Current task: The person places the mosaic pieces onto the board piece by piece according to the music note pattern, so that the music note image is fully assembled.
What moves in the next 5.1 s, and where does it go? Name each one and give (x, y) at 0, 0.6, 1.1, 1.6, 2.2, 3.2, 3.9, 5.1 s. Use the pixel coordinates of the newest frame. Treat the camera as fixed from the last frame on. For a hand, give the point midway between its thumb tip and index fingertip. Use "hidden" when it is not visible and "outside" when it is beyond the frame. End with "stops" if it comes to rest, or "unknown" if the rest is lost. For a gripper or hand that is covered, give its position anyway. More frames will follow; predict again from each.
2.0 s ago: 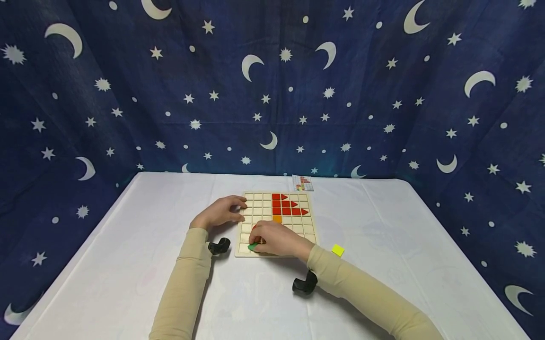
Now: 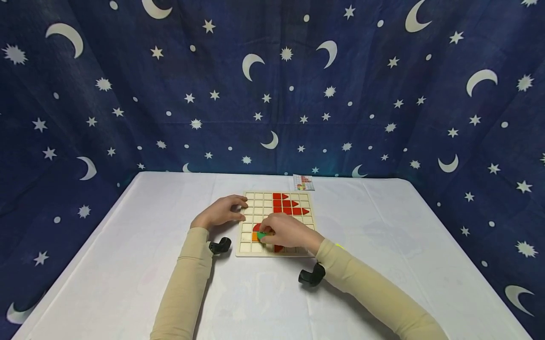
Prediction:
green quarter-circle mosaic piece: (261, 236) (256, 247) stops
right hand: (262, 239) (257, 251) (258, 249) (258, 249) (257, 248) (339, 230) (339, 253) (337, 247)

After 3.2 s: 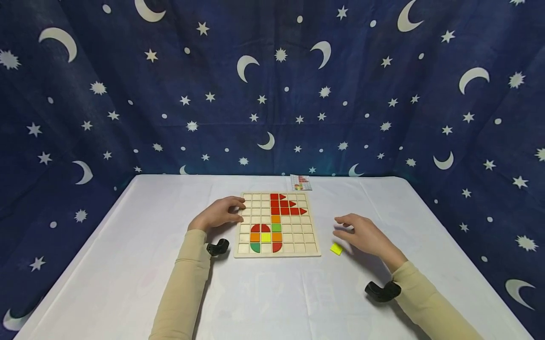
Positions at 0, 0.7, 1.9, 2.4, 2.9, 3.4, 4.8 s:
yellow square mosaic piece: (336, 248) (336, 248) (335, 243) (331, 239) (315, 232) (300, 227) (265, 247)
right hand: (336, 229) (337, 252) (335, 246) (330, 241) (315, 234) (299, 229) (266, 250)

